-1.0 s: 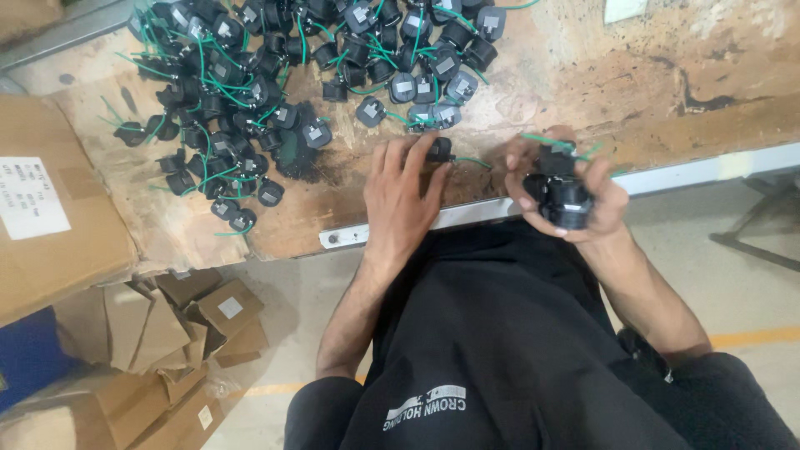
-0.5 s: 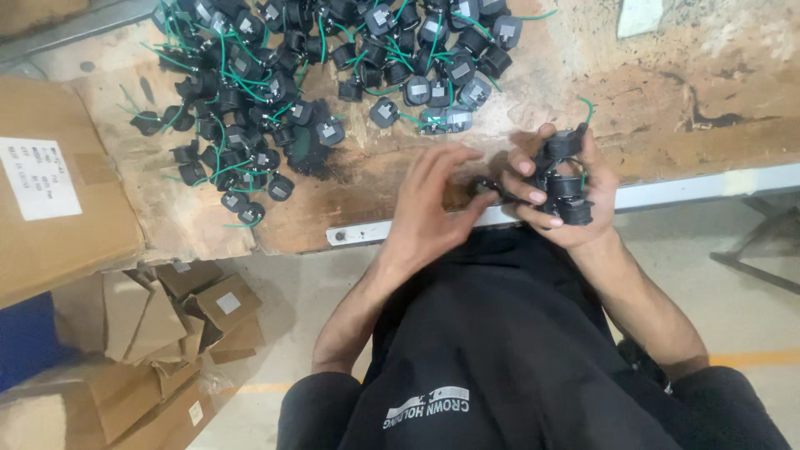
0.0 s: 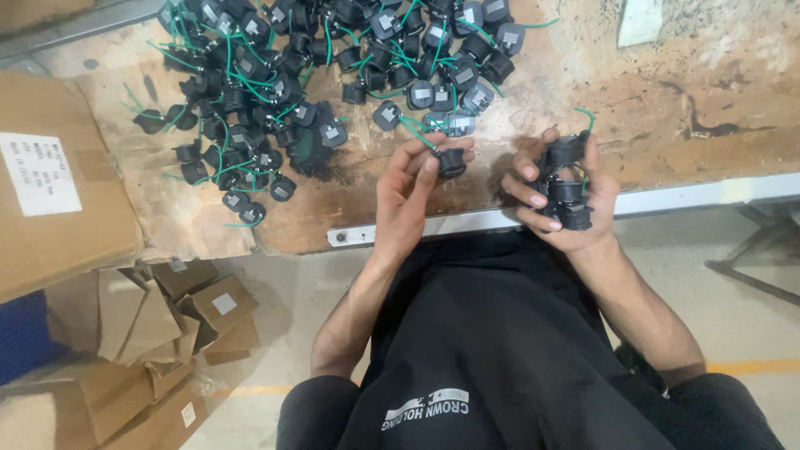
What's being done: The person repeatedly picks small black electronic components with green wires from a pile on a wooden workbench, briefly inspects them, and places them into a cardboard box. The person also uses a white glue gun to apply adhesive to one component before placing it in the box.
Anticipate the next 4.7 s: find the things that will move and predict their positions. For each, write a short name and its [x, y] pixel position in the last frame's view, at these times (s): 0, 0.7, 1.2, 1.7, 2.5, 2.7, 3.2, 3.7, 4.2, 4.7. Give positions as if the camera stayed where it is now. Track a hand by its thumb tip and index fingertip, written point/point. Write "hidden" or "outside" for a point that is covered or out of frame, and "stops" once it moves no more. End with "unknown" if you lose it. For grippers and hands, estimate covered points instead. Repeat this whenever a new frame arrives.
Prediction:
bunch of black components with green wires: [565, 184] [555, 184] [552, 186] [543, 186] stops
black component with green wire: [451, 162] [468, 175] [481, 197] [502, 182] [501, 179] [501, 178] [502, 181] [503, 184] [508, 175] [508, 176]
black component with green wire: [388, 115] [388, 115] [388, 115] [388, 115] [417, 158] [438, 162] [487, 170] [504, 152] [518, 147] [517, 146]
black component with green wire: [435, 124] [435, 124] [435, 124] [435, 124] [435, 124] [435, 124] [435, 124] [435, 124] [431, 130] [432, 147]
left hand: [437, 161]/[445, 135] [475, 193]/[467, 147] [515, 205]/[496, 175] [529, 208]/[487, 162] [433, 168]/[404, 144] [455, 176]/[433, 139] [513, 184]/[483, 142] [465, 155]/[444, 136] [433, 147]/[419, 115] [445, 164]/[433, 122]
right hand: [597, 139]/[556, 143] [587, 135]/[542, 140] [585, 138]/[532, 142] [571, 141]/[518, 143] [573, 141]/[521, 138] [574, 139]/[518, 138] [566, 141]/[508, 144] [577, 143]/[525, 136] [588, 139]/[524, 128] [585, 138]/[527, 127]

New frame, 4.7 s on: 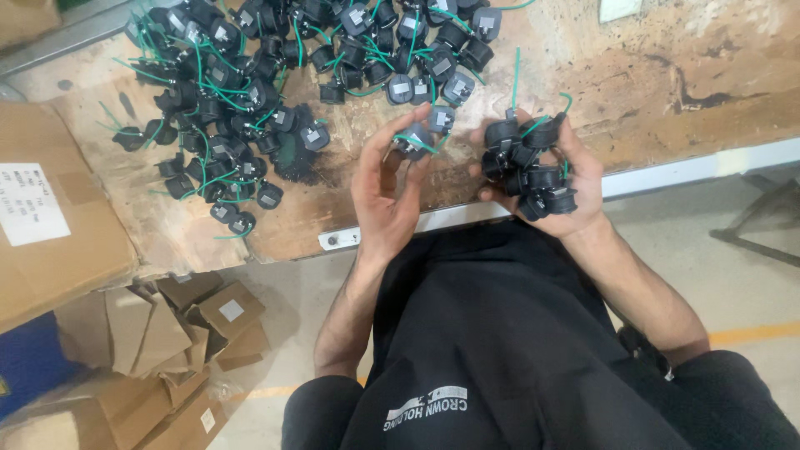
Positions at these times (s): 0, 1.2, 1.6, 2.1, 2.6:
bunch of black components with green wires: [534, 171] [529, 162] [530, 162] [528, 162] [526, 150]
black component with green wire: [502, 132] [502, 121] [504, 121] [502, 121] [500, 110]
black component with green wire: [414, 141] [480, 156] [479, 154] [479, 153] [477, 145]
black component with green wire: [440, 119] [440, 119] [426, 128] [426, 134] [452, 166]
left hand: [430, 158]/[412, 116] [428, 146]/[409, 116] [431, 153]/[438, 130] [424, 149]/[417, 113] [471, 161]/[444, 118]
right hand: [572, 119]/[512, 112] [568, 115]/[509, 102] [569, 117]/[515, 101] [568, 116]/[512, 100] [564, 104]/[509, 86]

